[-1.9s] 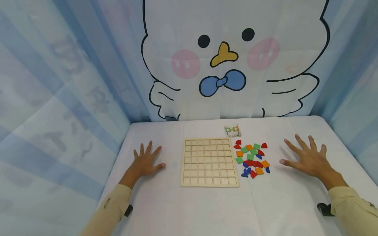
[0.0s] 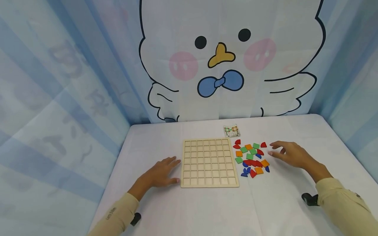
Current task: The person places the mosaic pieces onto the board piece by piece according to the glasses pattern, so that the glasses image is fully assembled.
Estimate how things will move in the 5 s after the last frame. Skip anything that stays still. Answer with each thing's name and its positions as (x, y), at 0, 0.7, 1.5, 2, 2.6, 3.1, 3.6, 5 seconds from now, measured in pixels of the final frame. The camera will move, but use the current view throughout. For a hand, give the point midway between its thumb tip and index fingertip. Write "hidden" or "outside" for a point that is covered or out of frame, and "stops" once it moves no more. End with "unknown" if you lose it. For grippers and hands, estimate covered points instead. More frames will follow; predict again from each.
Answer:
red quarter-circle mosaic piece: (263, 145) (263, 145) (264, 145) (264, 147) (266, 148) (266, 149) (267, 148) (249, 146)
right hand: (269, 150) (265, 144) (263, 146) (264, 147) (265, 150) (265, 151) (266, 150) (249, 145)

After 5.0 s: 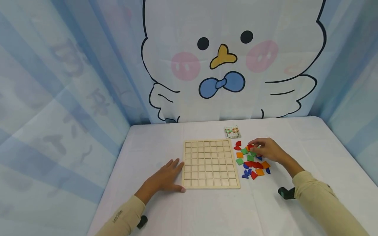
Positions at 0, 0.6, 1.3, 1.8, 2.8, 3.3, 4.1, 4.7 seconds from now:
red quarter-circle mosaic piece: (250, 147) (242, 146) (235, 148) (228, 149) stops
right hand: (249, 147) (242, 147) (235, 147) (228, 147) (228, 148) (229, 147) (246, 144) (258, 142)

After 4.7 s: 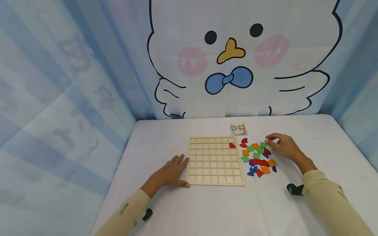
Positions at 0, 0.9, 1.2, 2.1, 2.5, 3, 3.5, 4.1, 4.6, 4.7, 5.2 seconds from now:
orange square mosaic piece: (255, 146) (255, 146) (255, 146) (253, 144) (254, 143) (256, 142) (256, 144) (255, 144) (248, 146) (247, 147) (242, 148)
right hand: (265, 140) (260, 145) (257, 146) (253, 144) (254, 142) (254, 143) (254, 143) (252, 144) (247, 146) (246, 147) (241, 148)

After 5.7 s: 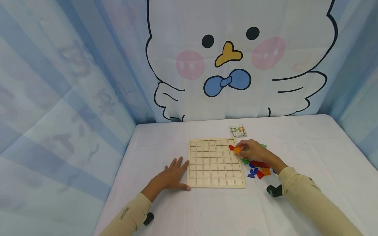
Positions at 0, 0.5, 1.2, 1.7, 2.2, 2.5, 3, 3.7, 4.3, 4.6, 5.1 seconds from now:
right hand: (236, 151) (234, 153) (235, 153) (235, 153) (239, 149) (245, 144) (252, 141) (249, 142) (244, 141) (244, 142) (246, 144)

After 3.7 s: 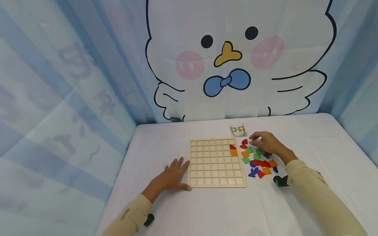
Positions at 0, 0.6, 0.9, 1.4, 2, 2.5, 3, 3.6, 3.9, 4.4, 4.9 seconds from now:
red quarter-circle mosaic piece: (245, 142) (244, 142) (246, 142) (247, 144) (250, 144) (252, 146) (253, 145) (254, 146) (255, 147) (255, 147) (249, 148)
right hand: (249, 141) (244, 141) (244, 142) (246, 143) (248, 145) (250, 145) (253, 147) (253, 148) (253, 149) (252, 149) (247, 148)

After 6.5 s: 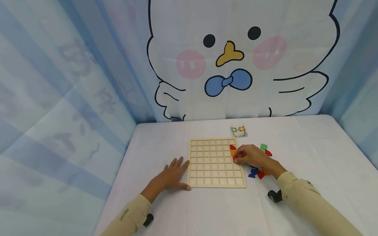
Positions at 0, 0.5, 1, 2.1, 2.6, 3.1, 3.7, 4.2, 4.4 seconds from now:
orange square mosaic piece: (245, 155) (245, 155) (245, 155) (245, 155) (245, 156) (244, 153) (241, 149) (238, 147) (238, 145)
right hand: (235, 158) (236, 158) (236, 159) (243, 156) (245, 157) (243, 152) (240, 150) (238, 148) (237, 146)

